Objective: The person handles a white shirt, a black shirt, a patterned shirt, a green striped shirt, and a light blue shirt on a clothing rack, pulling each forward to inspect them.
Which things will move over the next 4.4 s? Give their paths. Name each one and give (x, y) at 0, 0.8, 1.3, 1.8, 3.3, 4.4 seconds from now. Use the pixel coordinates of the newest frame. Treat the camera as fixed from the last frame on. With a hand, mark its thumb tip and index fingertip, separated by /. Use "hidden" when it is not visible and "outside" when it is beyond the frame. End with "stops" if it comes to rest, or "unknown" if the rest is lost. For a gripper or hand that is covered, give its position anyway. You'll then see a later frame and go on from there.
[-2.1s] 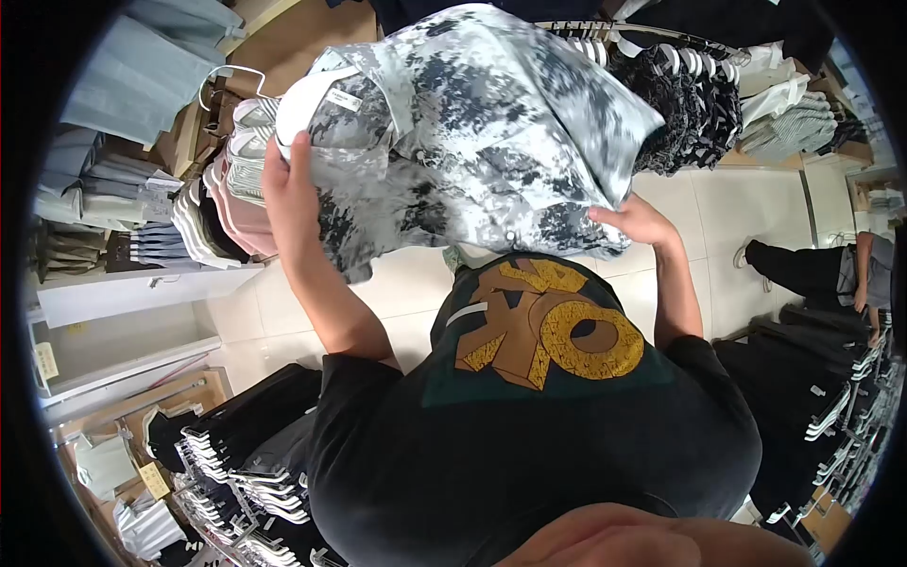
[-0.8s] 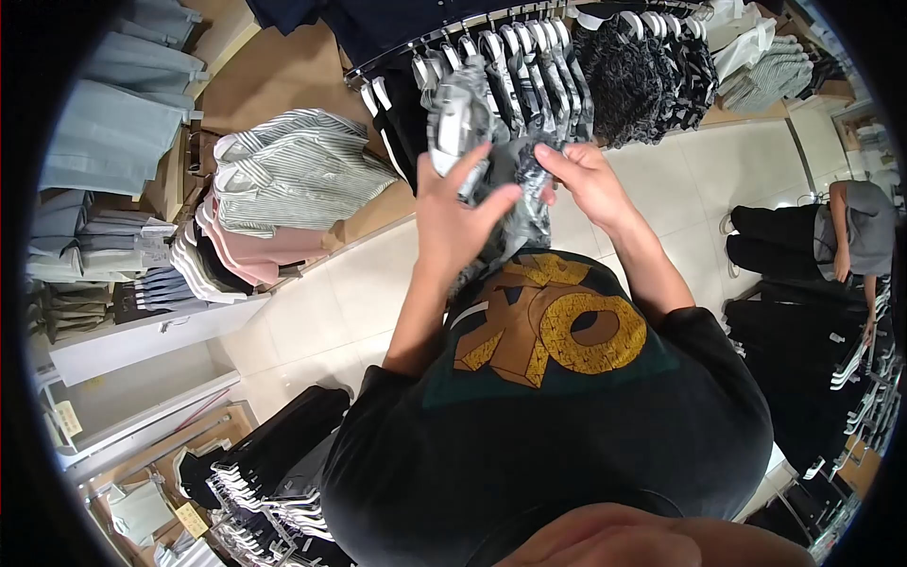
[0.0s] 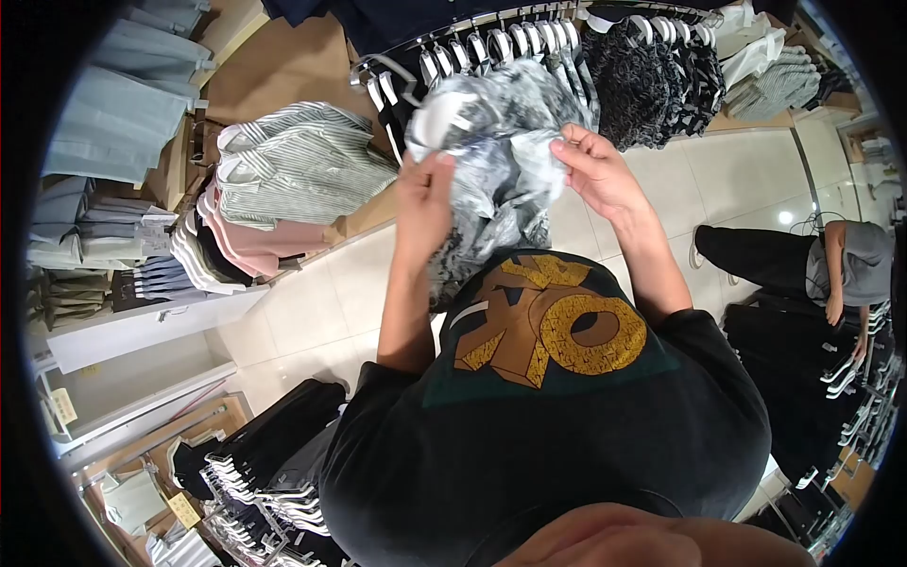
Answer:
gray and white patterned shirt: (489, 163) (478, 143) (512, 203) (464, 166) (419, 88) (419, 88)
left hand: (448, 160)/(453, 155) (371, 135)/(377, 116) (451, 262)/(477, 256) (464, 144)/(469, 135) (391, 116)/(383, 107) (400, 91)/(402, 96)
right hand: (551, 142)/(560, 152) (565, 176)/(566, 164) (595, 192)/(590, 126) (500, 172)/(517, 165) (428, 120)/(438, 116) (434, 135)/(437, 129)

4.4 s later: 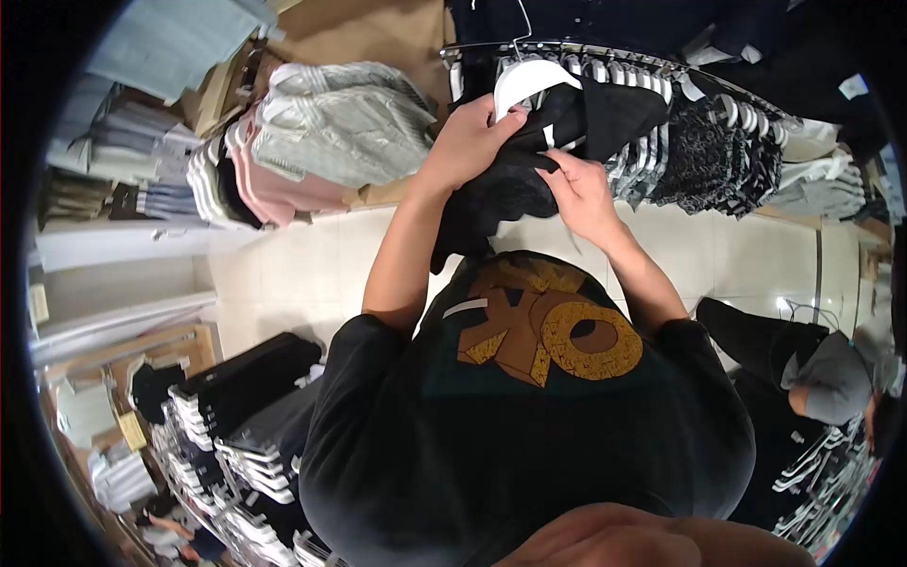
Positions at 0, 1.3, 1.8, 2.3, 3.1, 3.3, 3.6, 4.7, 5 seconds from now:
black shirt with blue tag: (531, 156) (413, 174) (469, 207) (469, 209) (429, 205) (423, 221) (435, 254) (466, 251) (462, 251)
left hand: (522, 114)/(516, 116) (273, 143)/(272, 114) (446, 245)/(442, 186) (447, 231)/(446, 182) (419, 215)/(441, 167) (406, 208)/(424, 160) (426, 218)/(436, 185) (463, 223)/(457, 185) (422, 196)/(439, 193)
right hand: (539, 174)/(542, 167) (536, 252)/(543, 260) (512, 158)/(477, 157) (524, 159)/(492, 153) (435, 227)/(447, 209) (456, 196)/(454, 199) (440, 190)/(458, 208) (462, 192)/(475, 206) (554, 236)/(561, 212)

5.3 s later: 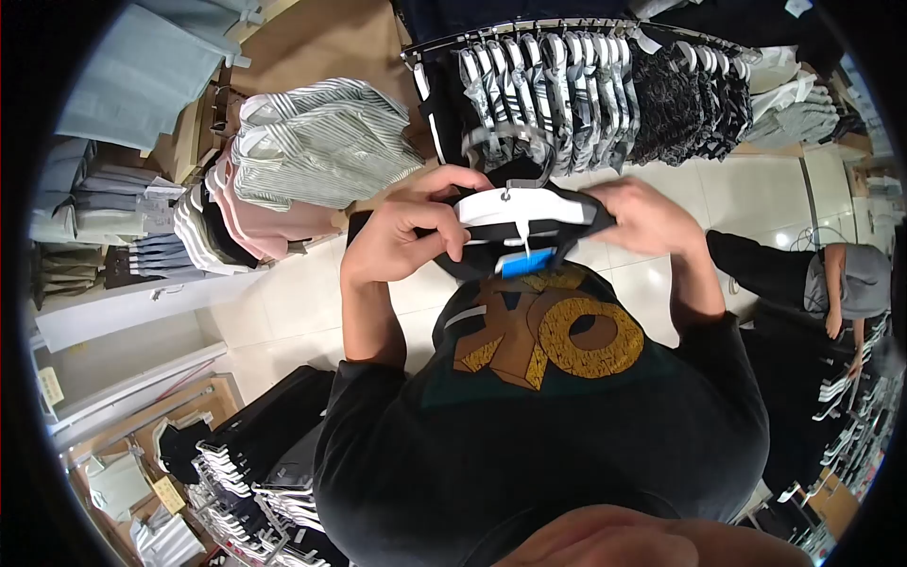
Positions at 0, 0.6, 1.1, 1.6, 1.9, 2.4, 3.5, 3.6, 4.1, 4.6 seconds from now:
black shirt with blue tag: (517, 238) (510, 165) (432, 85) stops
black shirt with white trim: (438, 111) (438, 111) (426, 117) (428, 120) (452, 121) (513, 100) (437, 142) (419, 139) (387, 152) (415, 152)
left hand: (462, 231)/(457, 244) (480, 120)/(458, 109) (430, 83)/(405, 64) (415, 75)/(409, 52) (408, 95)/(400, 70) (452, 61)/(452, 64) (367, 138)/(368, 114) (314, 144)/(324, 122) (268, 155)/(267, 135) (417, 166)/(409, 137)
right hand: (584, 234)/(572, 202) (509, 158)/(525, 149) (467, 115)/(482, 106) (434, 107)/(445, 104) (477, 127)/(490, 125) (525, 97)/(559, 81) (530, 95)/(562, 61) (517, 96)/(576, 37) (519, 180)/(515, 194) (446, 84)/(400, 92)

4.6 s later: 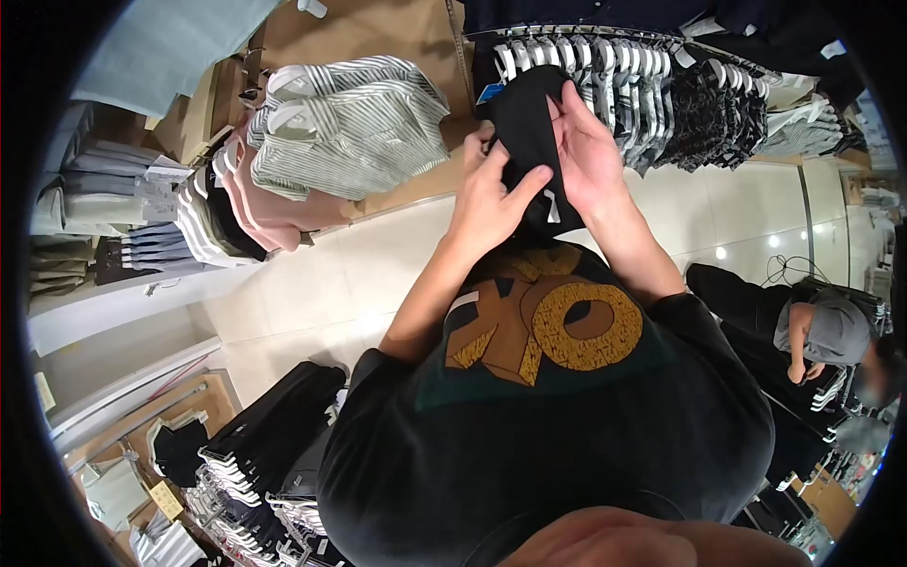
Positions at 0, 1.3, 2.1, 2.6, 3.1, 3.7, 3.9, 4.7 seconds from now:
black shirt with white trim: (531, 149) (544, 198) (524, 198) (523, 190) (500, 158) (504, 180) (561, 180) (515, 126)
left hand: (535, 164)/(522, 131) (529, 163)/(513, 117) (518, 171)/(517, 158) (491, 187)/(497, 167) (431, 129)/(440, 95) (437, 161)/(455, 136) (479, 216)/(497, 213) (493, 76)/(481, 51)
right hand: (580, 86)/(534, 83) (520, 153)/(515, 142) (532, 175)/(526, 177) (545, 158)/(539, 157) (581, 188)/(576, 185) (607, 202)/(616, 181) (627, 165)/(628, 105) (505, 101)/(522, 107)

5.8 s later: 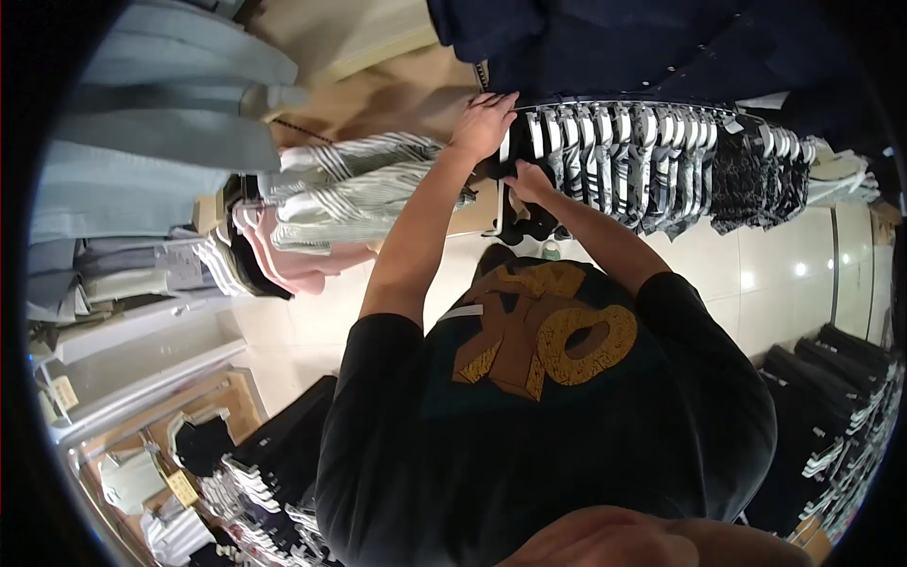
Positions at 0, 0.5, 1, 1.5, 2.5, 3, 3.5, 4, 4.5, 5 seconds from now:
black shirt with white trim: (510, 191) (504, 210) (427, 198) stops
green striped shirt: (347, 210) (347, 210) (343, 216) (339, 235) (332, 226) (329, 227) (322, 233) (322, 233) (322, 233) (342, 254)
green striped shirt: (357, 156) (357, 156) (357, 156) (357, 156) (357, 156) (357, 156) (344, 147) (341, 148) (335, 170) (327, 175)
left hand: (513, 114)/(516, 92) (491, 164)/(485, 135) (297, 201)/(282, 190) (294, 224)/(288, 220) (296, 214)/(288, 204) (297, 230)/(287, 220) (288, 163)/(286, 157) (293, 162)/(289, 158) (289, 191)/(289, 179) (299, 237)/(284, 222)
right hand: (504, 179)/(518, 168) (526, 210)/(528, 210) (316, 196)/(320, 174) (320, 229)/(332, 218) (324, 214)/(332, 202) (321, 215)/(329, 201) (312, 153)/(325, 131) (314, 147)/(330, 132) (306, 186)/(331, 167) (310, 215)/(319, 210)

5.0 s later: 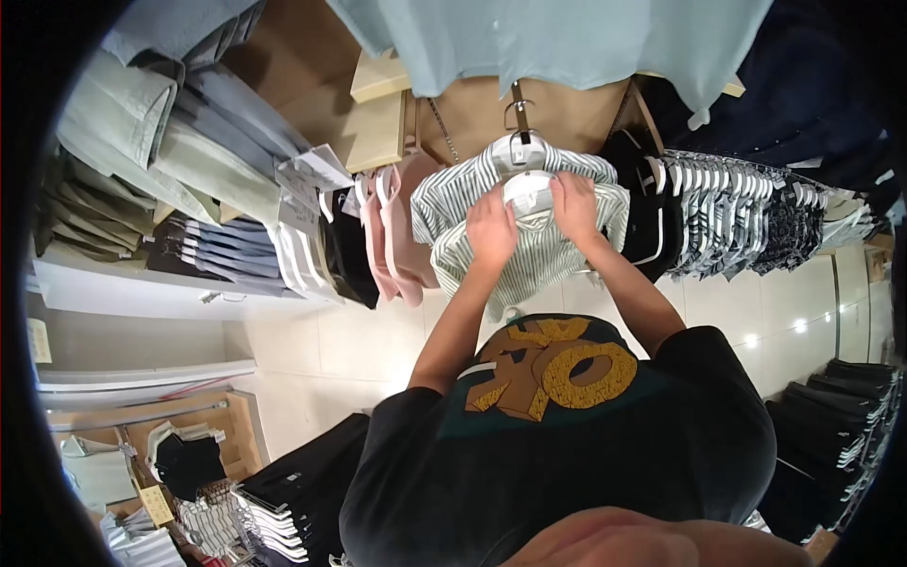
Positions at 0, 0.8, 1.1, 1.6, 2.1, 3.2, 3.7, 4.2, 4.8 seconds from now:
green striped shirt: (531, 241) (526, 213) (521, 217) (530, 213) stops
light blue shirt: (546, 43) (546, 43) (546, 43) outside outside outside outside outside outside
left hand: (511, 205)/(500, 184) (509, 198)/(496, 190) (504, 219)/(482, 196) (729, 76)/outside outside outside outside outside outside
right hand: (554, 180)/(557, 180) (550, 188)/(561, 182) (572, 203)/(582, 183) (642, 138)/(644, 103) (689, 13)/(697, 9) unknown

